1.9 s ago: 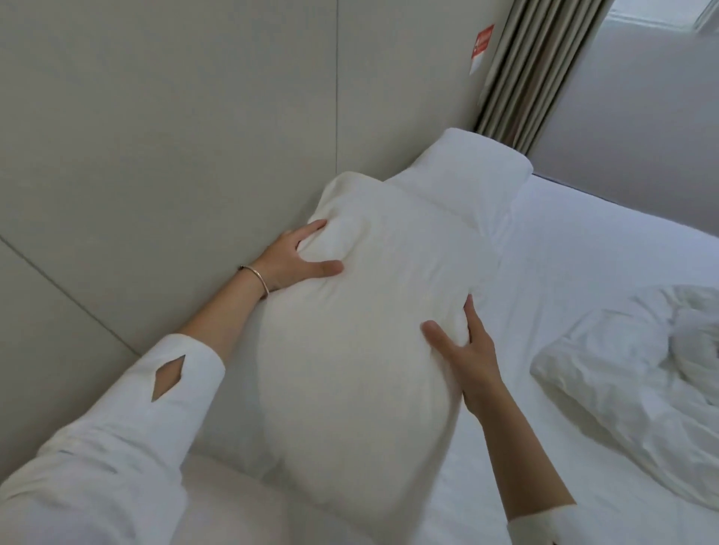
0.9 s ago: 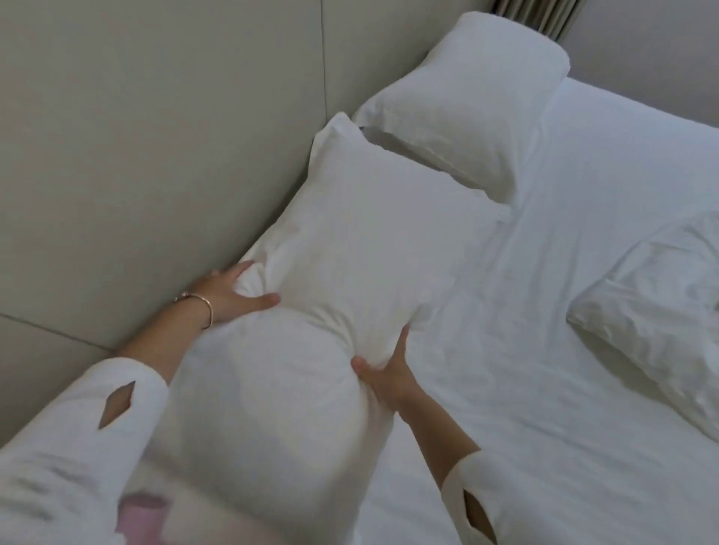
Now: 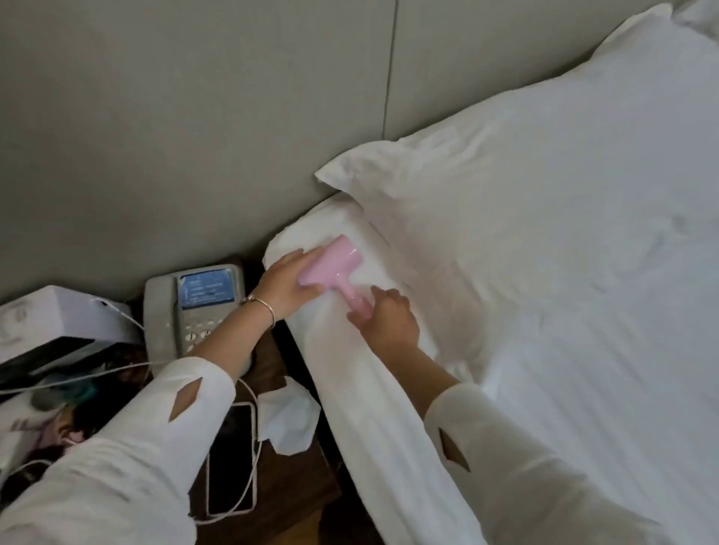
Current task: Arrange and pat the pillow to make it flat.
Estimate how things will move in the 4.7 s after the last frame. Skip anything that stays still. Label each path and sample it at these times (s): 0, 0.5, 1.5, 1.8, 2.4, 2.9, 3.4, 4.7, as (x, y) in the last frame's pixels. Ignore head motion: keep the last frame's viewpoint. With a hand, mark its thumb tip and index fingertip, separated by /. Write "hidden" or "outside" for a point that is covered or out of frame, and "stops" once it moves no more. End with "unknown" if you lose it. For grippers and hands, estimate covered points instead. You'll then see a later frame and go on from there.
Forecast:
white pillow: (556, 208) (556, 208) (570, 171) (602, 170) (545, 205) (547, 213) (604, 187) (700, 146)
white pillow: (702, 13) (702, 13) (702, 13) (702, 13) (702, 13) (702, 13) (702, 13) outside
pink lint roller: (336, 272) (281, 386) hidden hidden (270, 419) stops
left hand: (326, 289)/(320, 250) (259, 406)/(267, 370) (459, 232)/(420, 167) (498, 221)/(450, 172) (477, 194)/(429, 139) (583, 151)/(594, 87) outside outside
right hand: (354, 311)/(371, 295) (287, 437)/(303, 437) (449, 270)/(543, 247) (467, 278)/(551, 243) (522, 268)/(582, 258) (609, 201)/(653, 177) outside outside

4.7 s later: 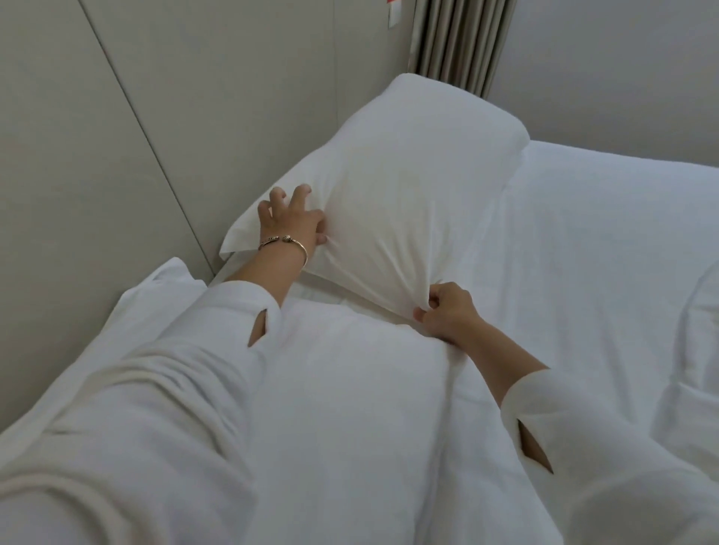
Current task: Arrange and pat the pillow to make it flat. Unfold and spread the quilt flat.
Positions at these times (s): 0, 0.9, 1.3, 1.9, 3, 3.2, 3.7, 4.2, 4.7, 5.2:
white pillow: (303, 438) (303, 438) (303, 438) (303, 438) hidden hidden (179, 443) stops
white pillow: (399, 191) (401, 190) (376, 200) (393, 192) stops
white quilt: (694, 371) (694, 371) (694, 371) (694, 371) (694, 371) (694, 371) (694, 371) (694, 371) (694, 371) outside
left hand: (320, 232)/(319, 230) (326, 240)/(278, 218) (291, 263)/(237, 245) (333, 325)/(305, 302) unknown
right hand: (421, 311)/(430, 314) (414, 310)/(419, 312) (409, 314)/(410, 318) (409, 296)/(412, 299) unknown

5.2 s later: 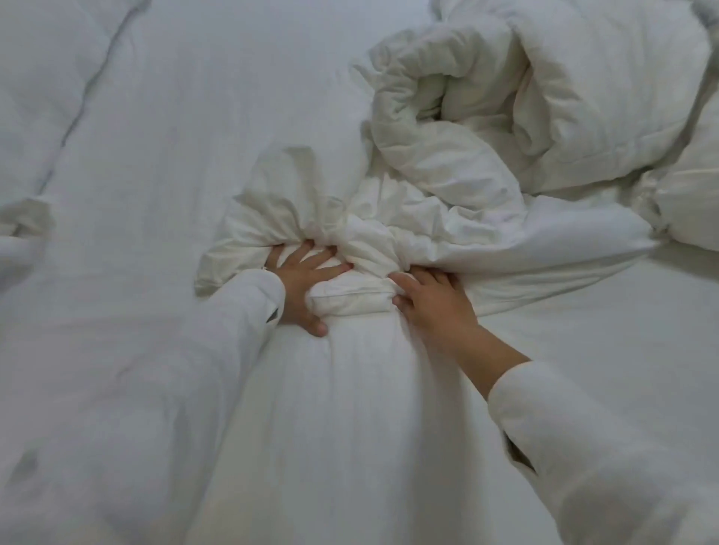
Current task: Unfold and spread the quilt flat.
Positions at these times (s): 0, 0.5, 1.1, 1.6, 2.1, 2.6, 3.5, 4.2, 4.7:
white quilt: (506, 146) (515, 161) (651, 307) (672, 426) (614, 501) outside (656, 398) outside hidden
left hand: (327, 330)/(346, 260) (379, 320)/(346, 319) outside outside outside outside outside outside unknown
right hand: (394, 296)/(391, 272) (428, 343)/(430, 349) outside outside outside unknown

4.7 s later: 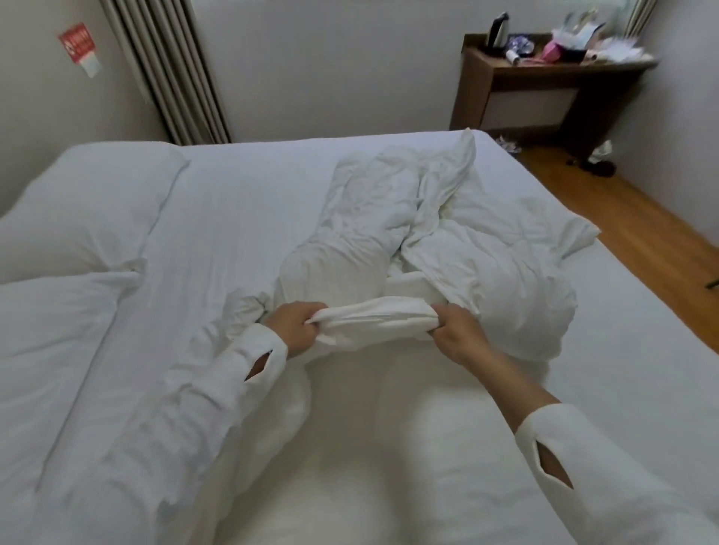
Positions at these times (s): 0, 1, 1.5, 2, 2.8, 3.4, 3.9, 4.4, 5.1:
white quilt: (393, 275) (395, 278) (394, 292) (418, 293) (435, 345) (540, 354) (656, 350) outside (606, 391)
left hand: (314, 327)/(330, 329) (343, 284)/(361, 291) (447, 253)/(424, 237) (437, 251)/(382, 264) (562, 221)/(505, 224) (703, 185)/(703, 122) outside outside outside/(701, 473)
right hand: (429, 326)/(423, 324) (414, 331)/(429, 322) (413, 274)/(428, 279) (435, 350)/(442, 332) (489, 349)/(485, 333) (644, 221)/(672, 194) outside outside outside

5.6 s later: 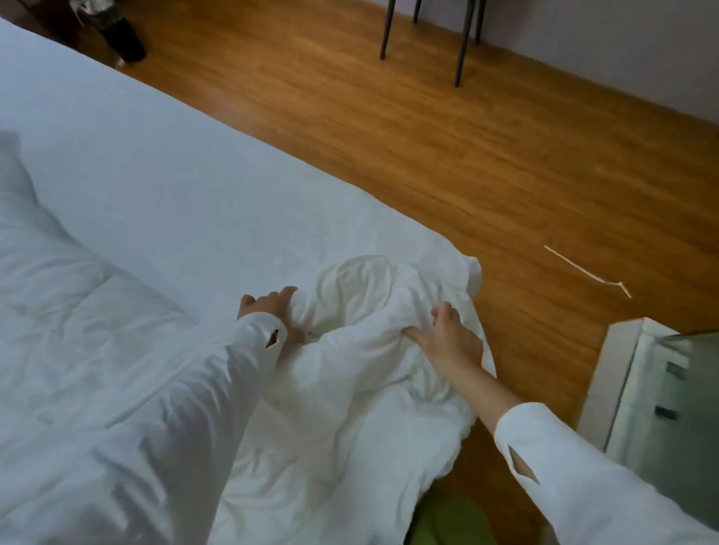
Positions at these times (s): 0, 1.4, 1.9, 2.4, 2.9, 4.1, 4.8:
white quilt: (247, 393) (232, 302) (144, 422) (115, 520) outside outside outside
left hand: (310, 334)/(293, 296) (354, 335)/(338, 305) (297, 534)/(262, 487) outside unknown
right hand: (402, 324)/(431, 312) (387, 334)/(387, 295) (346, 511)/(327, 466) outside outside outside outside

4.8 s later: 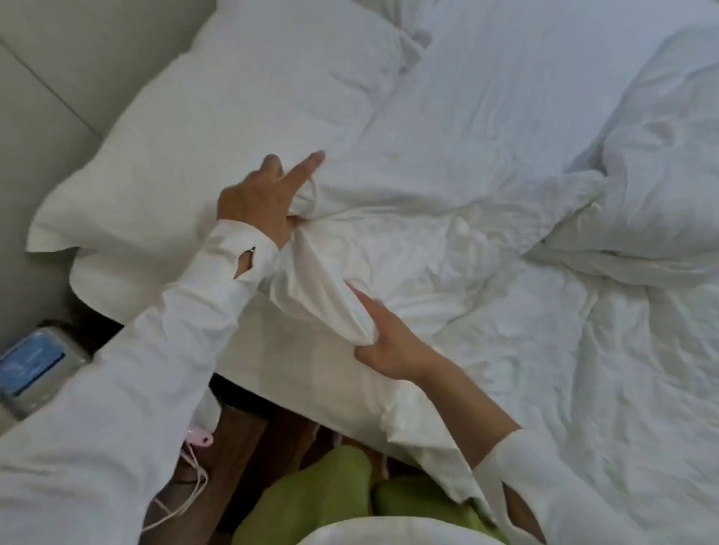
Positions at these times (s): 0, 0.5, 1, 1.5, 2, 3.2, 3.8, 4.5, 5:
white quilt: (539, 303) (420, 287) (324, 252) (417, 246) (492, 311) outside outside outside outside
left hand: (295, 210)/(317, 146) (203, 251)/(163, 172) (93, 152)/(67, 157) (256, 215)/(231, 171) (406, 365)/(388, 318) outside/(695, 511) outside outside outside
right hand: (356, 351)/(342, 280) (275, 229)/(288, 193) (223, 89)/(216, 79) (344, 296)/(335, 263) (473, 463)/(476, 421) outside outside outside outside

